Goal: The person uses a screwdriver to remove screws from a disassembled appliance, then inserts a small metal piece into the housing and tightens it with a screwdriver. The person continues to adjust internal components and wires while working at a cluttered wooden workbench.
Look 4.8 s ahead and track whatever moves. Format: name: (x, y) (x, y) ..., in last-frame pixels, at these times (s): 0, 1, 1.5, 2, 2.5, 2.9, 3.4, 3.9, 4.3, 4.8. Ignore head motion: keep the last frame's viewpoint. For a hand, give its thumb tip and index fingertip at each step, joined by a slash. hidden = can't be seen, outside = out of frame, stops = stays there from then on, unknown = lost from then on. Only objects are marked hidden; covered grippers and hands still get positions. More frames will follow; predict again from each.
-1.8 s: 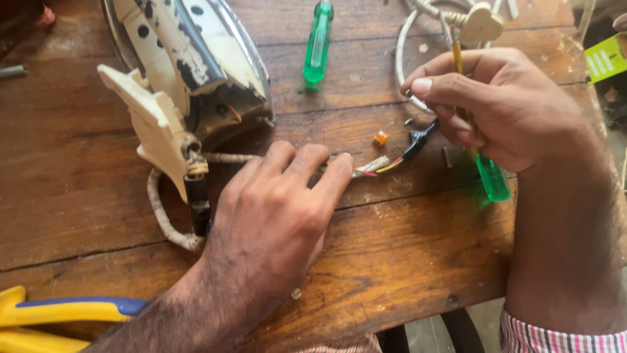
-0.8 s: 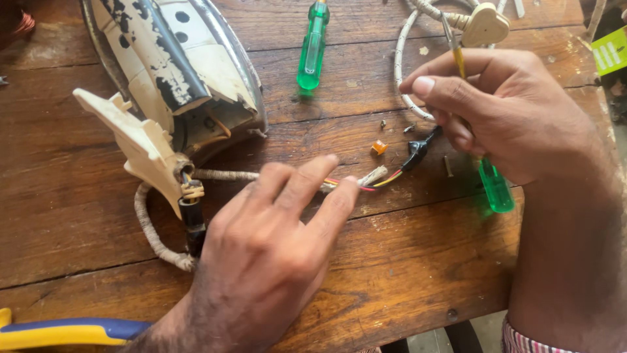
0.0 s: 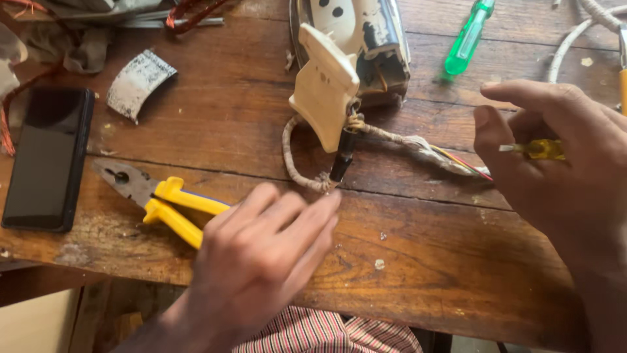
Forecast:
small yellow tester screwdriver: (539, 149) (480, 255) (517, 148) (428, 105) (450, 82) (467, 72) (444, 90) (444, 83) (427, 98) (408, 91)
cream plastic iron cover: (324, 88) (324, 88) (318, 83) (317, 64) (323, 68) (322, 57) (320, 52) (321, 54) (323, 57) hidden
disassembled electric iron: (358, 39) (358, 39) (358, 39) (347, 4) (349, 9) (353, 16) (351, 16) (350, 13) (350, 15) (347, 18)
braided power cord: (389, 136) (389, 136) (389, 136) (366, 132) (373, 132) (382, 137) (376, 135) (371, 133) (364, 130) (353, 132)
left hand: (326, 231)/(330, 199) (397, 200)/(407, 180) (343, 126)/(329, 47) (339, 107)/(331, 84) (341, 85)/(336, 82) (366, 108)/(347, 95) (359, 95)/(352, 81) (354, 101)/(354, 86) (333, 88)/(331, 84) (321, 79)/(317, 49)
right hand: (485, 118)/(495, 97) (409, 206)/(425, 182) (448, 122)/(449, 121) (379, 82)/(382, 67) (398, 74)/(402, 59) (413, 67)/(414, 60) (379, 96)/(374, 79) (373, 98)/(376, 77) (361, 89)/(366, 75) (363, 80)/(362, 73)

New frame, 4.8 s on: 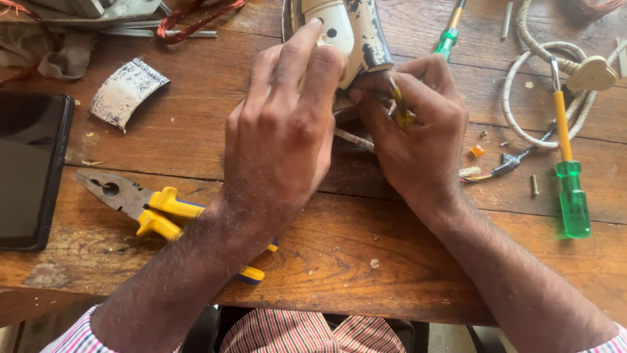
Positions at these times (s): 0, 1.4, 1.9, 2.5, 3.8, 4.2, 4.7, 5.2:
small yellow tester screwdriver: (401, 104) (406, 89) (395, 101) (399, 94) (387, 108) (365, 117) (345, 113) (343, 112)
cream plastic iron cover: hidden (327, 73) (328, 78) (328, 72) (328, 77) (318, 74) (313, 77) (313, 78)
disassembled electric iron: (346, 39) (345, 44) (350, 43) (344, 41) (340, 37) (332, 33) (325, 31) (326, 35)
left hand: (324, 92)/(327, 65) (333, 113)/(338, 103) (333, 122)/(339, 115) (333, 116)/(341, 102) (330, 121)/(332, 110) (320, 131)/(321, 112) (314, 134)/(309, 115) (315, 134)/(309, 117)
right hand: (361, 94)/(361, 88) (362, 90)/(387, 89) (362, 83)/(380, 89) (366, 81)/(398, 77) (359, 90)/(372, 85) (339, 100)/(357, 91) (329, 101)/(351, 87) (323, 106)/(352, 88)

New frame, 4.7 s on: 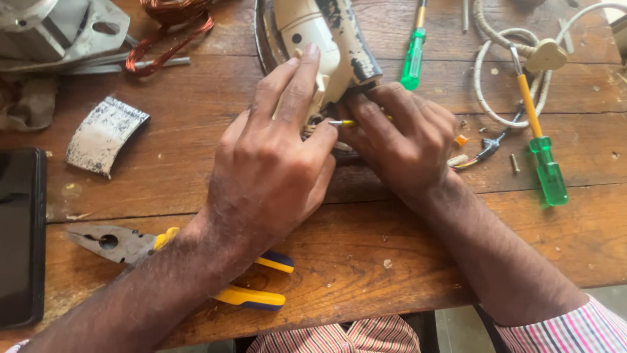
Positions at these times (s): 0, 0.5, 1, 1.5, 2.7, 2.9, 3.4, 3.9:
small yellow tester screwdriver: (350, 123) (348, 122) (348, 124) (346, 123) (397, 160) (379, 159) stops
disassembled electric iron: (321, 47) (323, 51) (323, 52) (326, 58) stops
left hand: (323, 147)/(317, 129) (325, 147)/(318, 131) (323, 148)/(319, 133) (326, 151)/(325, 130) (324, 150)/(341, 121) stops
right hand: (332, 112)/(353, 97) (327, 118)/(354, 98) (330, 123)/(354, 98) (337, 122)/(361, 104) (381, 168)/(391, 133) (372, 171)/(380, 137) (369, 166)/(375, 132) (372, 153)/(373, 126)

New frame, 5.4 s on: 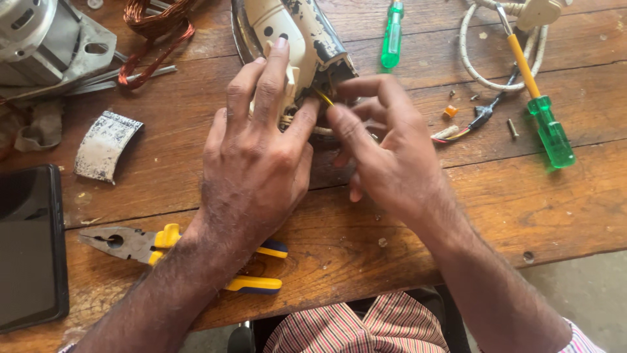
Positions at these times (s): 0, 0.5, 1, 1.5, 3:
small yellow tester screwdriver: (343, 116) (357, 124) (354, 126) (345, 115) (348, 120)
right hand: (341, 114)/(333, 100) (341, 126)/(344, 108) (333, 132)/(341, 106) (342, 115)/(335, 100) (335, 118)/(337, 107)

